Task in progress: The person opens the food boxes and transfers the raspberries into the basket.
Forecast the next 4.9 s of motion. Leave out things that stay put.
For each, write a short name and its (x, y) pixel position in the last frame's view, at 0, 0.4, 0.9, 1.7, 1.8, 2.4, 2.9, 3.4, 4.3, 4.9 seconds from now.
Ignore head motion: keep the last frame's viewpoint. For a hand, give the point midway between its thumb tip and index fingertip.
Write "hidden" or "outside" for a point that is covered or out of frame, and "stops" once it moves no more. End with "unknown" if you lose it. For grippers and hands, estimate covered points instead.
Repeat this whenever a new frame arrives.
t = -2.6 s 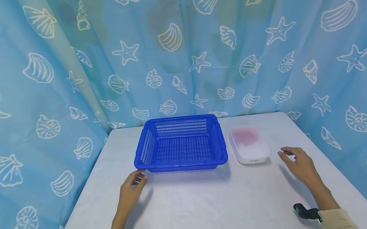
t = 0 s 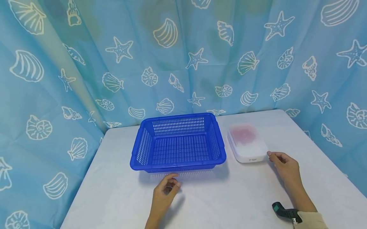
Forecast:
left hand: (183, 177) (192, 177) (200, 177) (211, 177) (213, 176) (219, 174) (223, 172) (225, 170) (232, 168) (235, 166)

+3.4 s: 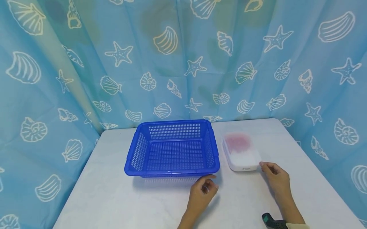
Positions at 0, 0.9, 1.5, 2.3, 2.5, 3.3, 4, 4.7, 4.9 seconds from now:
left hand: (218, 179) (225, 176) (228, 174) (230, 172) (231, 173) (234, 164) (235, 162) stops

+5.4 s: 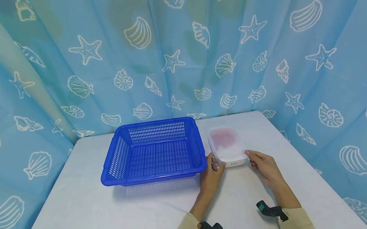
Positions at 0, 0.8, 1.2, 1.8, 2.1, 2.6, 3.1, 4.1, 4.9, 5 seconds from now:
translucent plastic lid: (228, 143) (229, 142) (239, 135) (257, 134) (266, 135) (271, 140) (269, 141) (264, 143) stops
right hand: (246, 150) (250, 150) (260, 147) (281, 145) (285, 146) (285, 146) (275, 148) (259, 156) (255, 161) (255, 162)

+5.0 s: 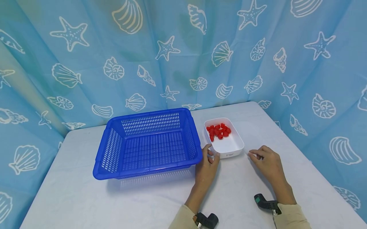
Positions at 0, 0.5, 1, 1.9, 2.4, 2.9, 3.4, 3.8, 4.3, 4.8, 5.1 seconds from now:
left hand: (217, 148) (217, 149) (217, 152) (218, 159) (215, 167) (210, 171) (201, 172) (195, 172) (188, 172) (181, 171) (176, 170)
right hand: (250, 153) (249, 154) (248, 146) (246, 146) (245, 146) (244, 146) (243, 145) (240, 144) (237, 143) (234, 142) (232, 140)

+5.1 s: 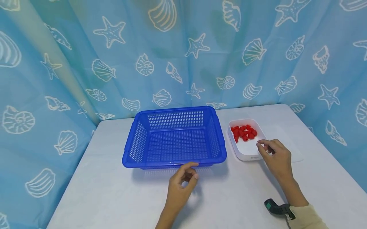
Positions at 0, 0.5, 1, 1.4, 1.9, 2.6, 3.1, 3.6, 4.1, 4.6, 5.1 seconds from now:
left hand: (200, 167) (191, 167) (181, 166) (173, 164) (164, 162) (158, 160) (152, 159) (147, 159) (141, 157) (136, 157) (132, 155)
right hand: (258, 143) (254, 142) (248, 140) (246, 140) (246, 141) (244, 139) (243, 139) (243, 139) (241, 139) stops

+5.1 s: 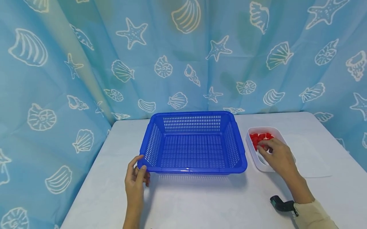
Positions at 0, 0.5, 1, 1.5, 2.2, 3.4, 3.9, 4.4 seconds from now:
red raspberry: hidden hidden hidden hidden (258, 145) (260, 139) (256, 138) (250, 138)
right hand: (260, 146) (259, 145) (259, 144) (258, 145) (256, 148) (262, 140) (260, 139) (253, 137)

